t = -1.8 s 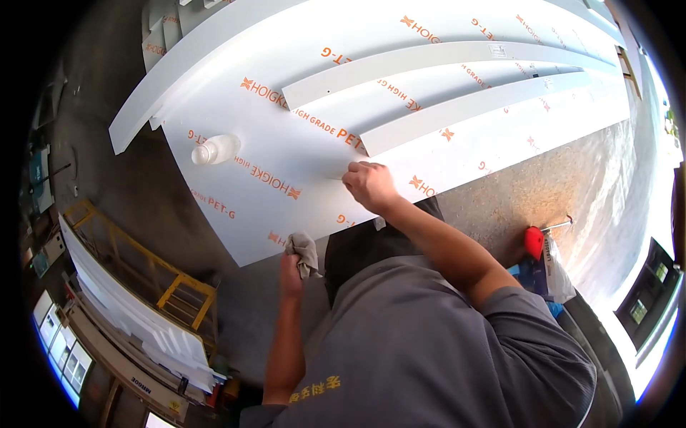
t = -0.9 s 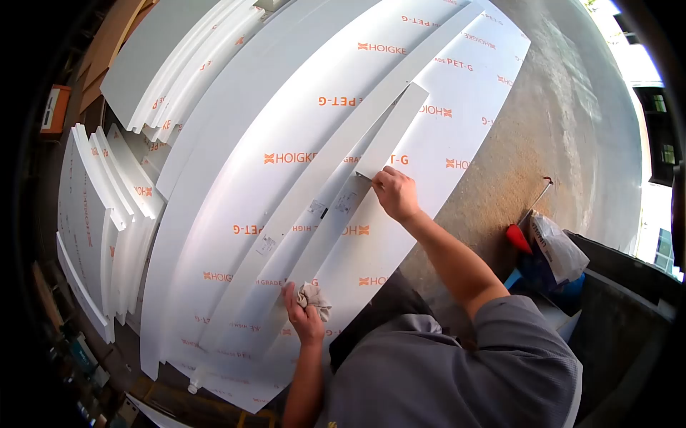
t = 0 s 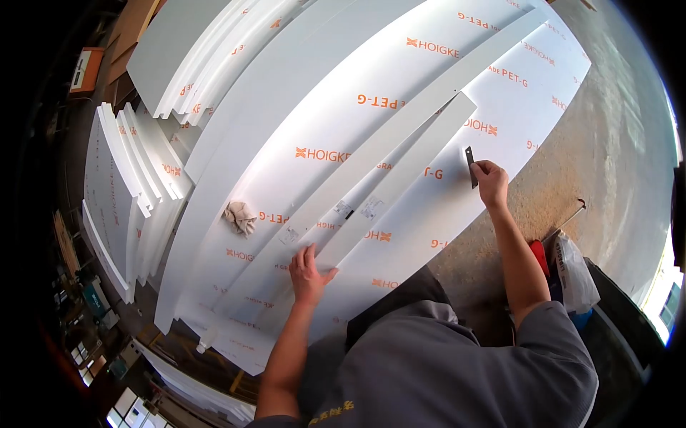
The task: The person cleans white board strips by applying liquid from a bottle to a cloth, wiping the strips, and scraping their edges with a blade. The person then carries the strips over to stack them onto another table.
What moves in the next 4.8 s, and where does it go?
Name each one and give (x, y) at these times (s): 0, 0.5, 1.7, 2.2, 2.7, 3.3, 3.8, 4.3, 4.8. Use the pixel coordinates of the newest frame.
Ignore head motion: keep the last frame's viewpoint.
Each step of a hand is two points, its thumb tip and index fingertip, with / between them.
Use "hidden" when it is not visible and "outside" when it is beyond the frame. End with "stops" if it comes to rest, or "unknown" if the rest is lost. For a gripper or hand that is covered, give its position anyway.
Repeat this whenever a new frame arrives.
short white board strip: (381, 201) (358, 190) (321, 236) (302, 308) (282, 418) outside outside (233, 423) (242, 423)
long narrow white board strip: (354, 169) (354, 169) (361, 206) (327, 272) (288, 370) (243, 418) outside outside (232, 427)
left hand: (332, 268)/(312, 245) (305, 254)/(291, 234) (313, 259)/(295, 247) (325, 330)/(304, 317) outside/(303, 425) outside unknown
right hand: (475, 162)/(475, 164) (442, 188)/(443, 181) (389, 181)/(398, 201) (414, 200)/(393, 187) outside outside unknown

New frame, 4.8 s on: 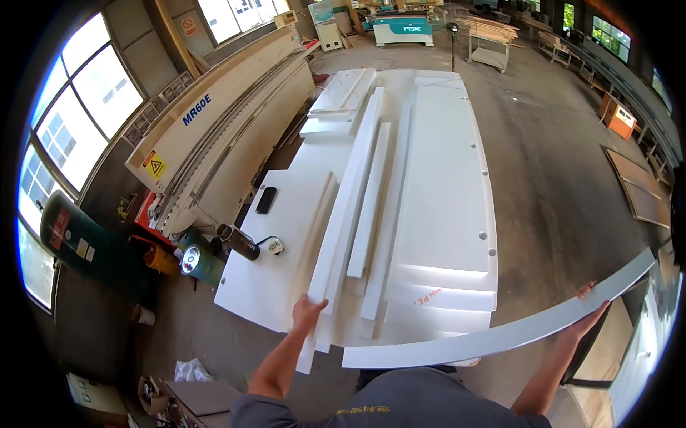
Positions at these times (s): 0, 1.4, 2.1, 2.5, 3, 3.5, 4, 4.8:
short white board strip: (520, 334) (511, 354) (414, 236) (363, 193) stops
long narrow white board strip: (346, 193) (340, 181) (325, 209) (332, 191) (347, 179) (345, 197) (345, 197) hidden
long narrow white board strip: (389, 214) (389, 214) (389, 214) (389, 214) (389, 214) (390, 214) (371, 229) (343, 217)
left hand: (326, 301)/(312, 302) (343, 285)/(327, 267) (338, 344)/(331, 323) (340, 288)/(326, 280) (363, 244)/(348, 239) (378, 315)/(364, 304) (341, 351)/(323, 333) (322, 353)/(305, 336)
right hand: (606, 299)/(596, 282) (613, 341)/(609, 317) (390, 225)/(388, 226) (392, 312)/(392, 315) (454, 355)/(452, 356) (447, 353)/(445, 354) (361, 250)/(360, 256) (332, 264)/(337, 265)

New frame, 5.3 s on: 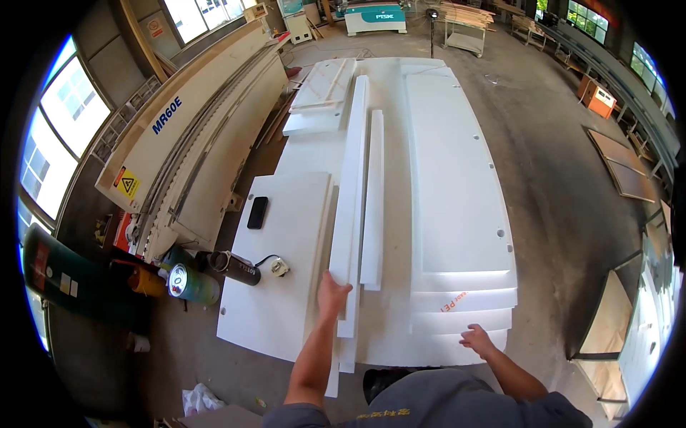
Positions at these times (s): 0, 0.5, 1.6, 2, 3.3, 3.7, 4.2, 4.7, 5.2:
long narrow white board strip: (348, 203) (355, 186) hidden hidden hidden hidden hidden hidden hidden
long wide white board strip: hidden hidden hidden hidden (635, 323) (635, 323) (635, 323) (650, 331) hidden
left hand: (351, 288)/(332, 275) (358, 287)/(338, 275) (567, 342)/(574, 322) (623, 343)/(630, 326) unknown
right hand: (460, 334)/(466, 326) (482, 396)/(487, 390) (614, 385)/(609, 374) unknown

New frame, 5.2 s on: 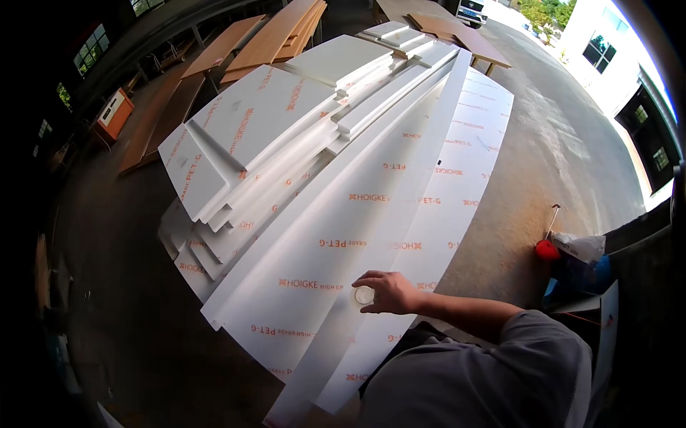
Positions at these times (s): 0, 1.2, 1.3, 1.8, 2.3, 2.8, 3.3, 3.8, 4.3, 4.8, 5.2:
crumpled beige cloth: hidden (275, 292) (275, 292) (264, 261) (254, 285) (255, 287) (262, 281) (258, 281) (312, 347) (280, 382) (256, 407)
small plastic bottle: (364, 295) (269, 276) (269, 274) (268, 278) (268, 278) (273, 284) (278, 274) (276, 274) (279, 268) stops
long wide white board strip: (399, 214) (377, 267) (376, 265) (373, 274) (365, 285) (361, 294) (360, 294) (363, 290) (370, 284) (324, 340) (381, 285)
left hand: (238, 381)/(238, 379) (256, 414)/(260, 414) (255, 415)/(259, 414) (256, 415)/(260, 414) (255, 415)/(259, 414) (255, 415)/(259, 413) (254, 416)/(257, 415) (254, 415)/(258, 414) (254, 416)/(258, 416) (256, 421)/(263, 415) outside/(273, 420)
right hand: (365, 311)/(355, 286) (269, 284)/(268, 265) (269, 284)/(268, 265) (278, 260)/(274, 247) (263, 278)/(256, 271) (264, 274)/(260, 271) (270, 269)/(265, 267) (266, 268)/(253, 261) (328, 347)/(315, 323) (291, 369)/(279, 350) (269, 399)/(255, 383)

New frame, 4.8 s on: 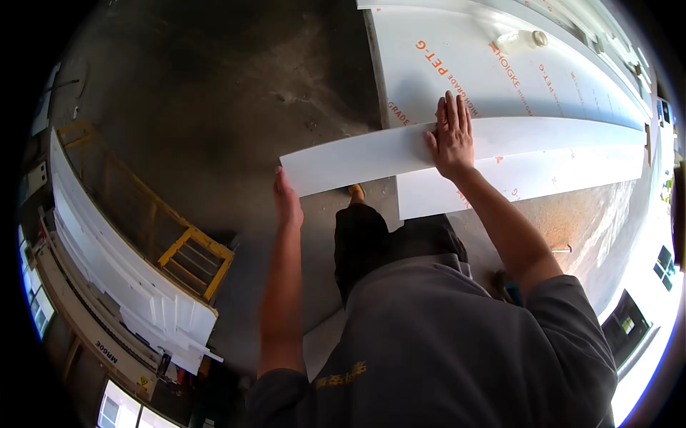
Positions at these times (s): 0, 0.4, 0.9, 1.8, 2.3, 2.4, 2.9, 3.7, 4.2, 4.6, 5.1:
crumpled beige cloth: (437, 137) (362, 141) hidden hidden hidden hidden (579, 136) (529, 145) (594, 126) (619, 132) (628, 137)
long wide white board strip: (488, 137) (495, 139) (495, 139) (495, 139) (495, 139) (495, 139) (512, 141) (517, 133) (556, 128) (570, 131) (571, 125)
left hand: (274, 170)/(283, 166) (269, 193)/(298, 181) (267, 189)/(299, 182) (267, 212)/(271, 197) (410, 154)/(401, 122) (457, 144)/(448, 115) (468, 124)/(457, 111) (461, 127)/(451, 113) (554, 125)/(546, 103) (576, 126)/(567, 107) (573, 126)/(570, 108)
right hand: (425, 131)/(442, 98) (343, 145)/(350, 110) (339, 188)/(339, 153) (294, 203)/(278, 175) (365, 190)/(356, 156) (413, 176)/(407, 143) (575, 130)/(584, 115) (525, 160)/(530, 131) (598, 125)/(601, 117) (619, 122)/(624, 118) (607, 144)/(610, 129)

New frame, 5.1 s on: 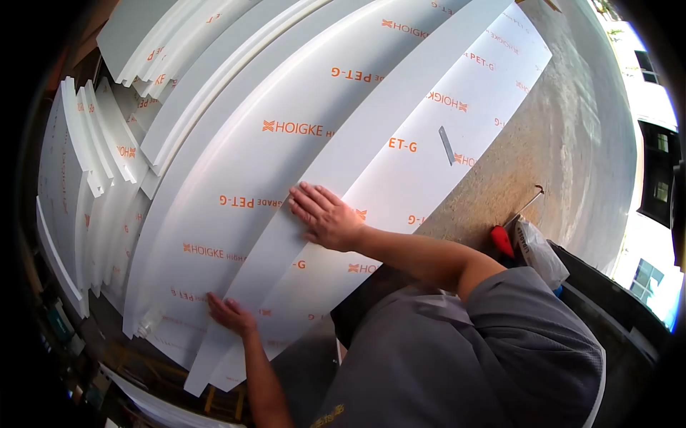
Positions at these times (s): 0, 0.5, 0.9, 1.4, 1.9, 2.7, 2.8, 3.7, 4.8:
crumpled beige cloth: (418, 76) (460, 46) (503, 1) outside (463, 43) (456, 74) (449, 72) (403, 83) (479, 34)
long wide white board strip: (348, 150) (381, 105) (407, 82) (413, 86) (401, 104) (358, 136) (349, 124) (359, 145) (399, 90)
left hand: (231, 297)/(211, 291) (387, 128)/(361, 94) (414, 98)/(383, 73) (409, 103)/(372, 84) (417, 113)/(377, 86) (313, 223)/(298, 209) (283, 205)/(272, 211) (307, 240)/(268, 206) (435, 101)/(403, 61)
right hand: (304, 236)/(291, 201) (453, 43)/(459, 20) outside outside (473, 51)/(464, 44) (453, 57)/(447, 69) (449, 58)/(441, 65) (398, 78)/(395, 51) (473, 41)/(485, 25)

